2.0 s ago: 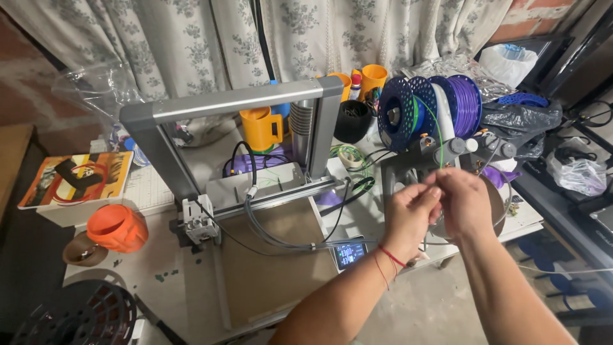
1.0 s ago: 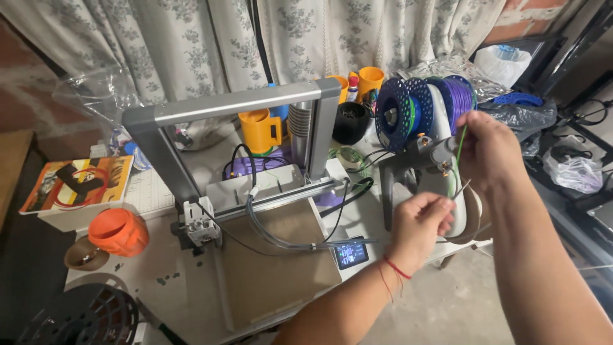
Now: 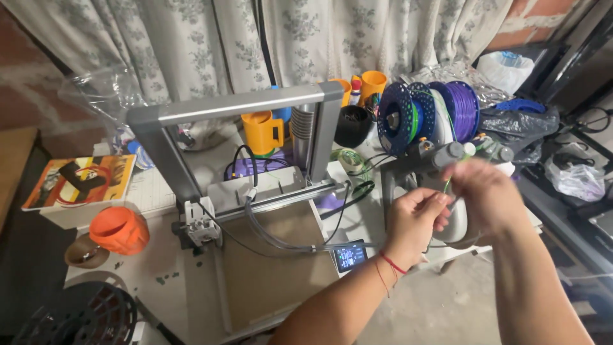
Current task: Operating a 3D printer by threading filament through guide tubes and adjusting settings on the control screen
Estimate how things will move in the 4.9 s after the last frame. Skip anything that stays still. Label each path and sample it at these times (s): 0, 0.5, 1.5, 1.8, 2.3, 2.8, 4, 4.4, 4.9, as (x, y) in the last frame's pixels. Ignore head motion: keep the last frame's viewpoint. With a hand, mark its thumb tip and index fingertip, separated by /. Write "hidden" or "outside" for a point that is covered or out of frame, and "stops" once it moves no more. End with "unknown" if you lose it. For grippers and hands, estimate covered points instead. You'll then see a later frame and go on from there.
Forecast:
blue perforated spool of green filament: (405, 118) (405, 118) (405, 118) (405, 118) (405, 118) (405, 118) (409, 109) (411, 100) (405, 112)
loose green filament strand: (447, 182) (473, 166) (470, 194) (460, 137) (421, 151) (435, 125) (378, 106) (421, 134) hidden
left hand: (444, 198)/(449, 201) (456, 209)/(460, 215) (465, 217)/(465, 224) (482, 275)/(484, 272) (408, 161)/(392, 159) (422, 155)/(431, 152) (406, 75)/(399, 80) (423, 131)/(430, 121) (391, 184)/(397, 185)
right hand: (456, 169)/(448, 178) (488, 151)/(474, 160) (484, 177)/(472, 169) (512, 183)/(499, 181) (497, 161)/(500, 152) (455, 127)/(452, 115) (416, 127)/(407, 116) (423, 121)/(414, 126) (413, 120)/(412, 122)

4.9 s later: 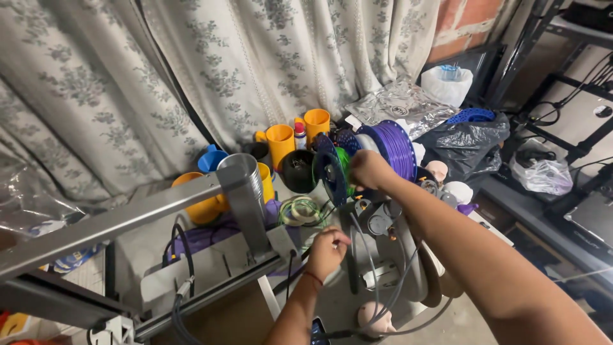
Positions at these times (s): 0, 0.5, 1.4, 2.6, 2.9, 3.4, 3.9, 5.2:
blue perforated spool of green filament: (336, 167) (336, 164) (344, 171) (337, 171) (334, 170) (329, 167) (309, 159) (511, 196)
left hand: (343, 240)/(348, 241) (320, 183)/(329, 196) (334, 152)/(331, 137) (315, 187)/(323, 193) (334, 174)/(330, 182) (328, 177)/(330, 180) (299, 159)/(279, 162) (420, 227)/(413, 194)
right hand: (347, 173)/(347, 175) (349, 178)/(344, 177) (388, 156)/(384, 157) (372, 168)/(372, 164) (328, 164)/(349, 152) (321, 171)/(345, 157) (315, 155)/(334, 144) (558, 271)/(535, 228)

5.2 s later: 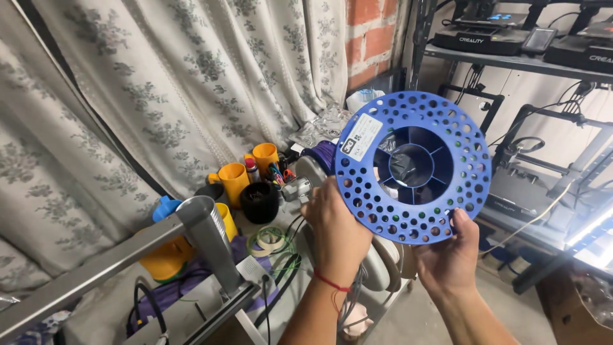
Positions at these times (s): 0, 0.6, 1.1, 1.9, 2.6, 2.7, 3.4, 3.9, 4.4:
blue perforated spool of green filament: (413, 168) (422, 181) (425, 193) (402, 221) (451, 184) (464, 183) (555, 205) (416, 170) (366, 177)
loose green filament strand: hidden hidden (327, 163) (416, 142) hidden hidden hidden hidden hidden
left hand: (361, 209)/(350, 184) (355, 207)/(356, 199) (315, 184)/(314, 189) (367, 151)/(371, 142) (508, 207)/(526, 208) (512, 208)/(528, 209) (283, 242)/(279, 235) (252, 295)/(249, 289) outside
right hand: (456, 211)/(439, 188) (459, 234)/(442, 198) (479, 221)/(458, 188) (446, 235)/(453, 190) (506, 220)/(504, 195) (499, 208)/(515, 192) (590, 211)/(604, 206) (431, 167)/(435, 164) (382, 185)/(382, 185)

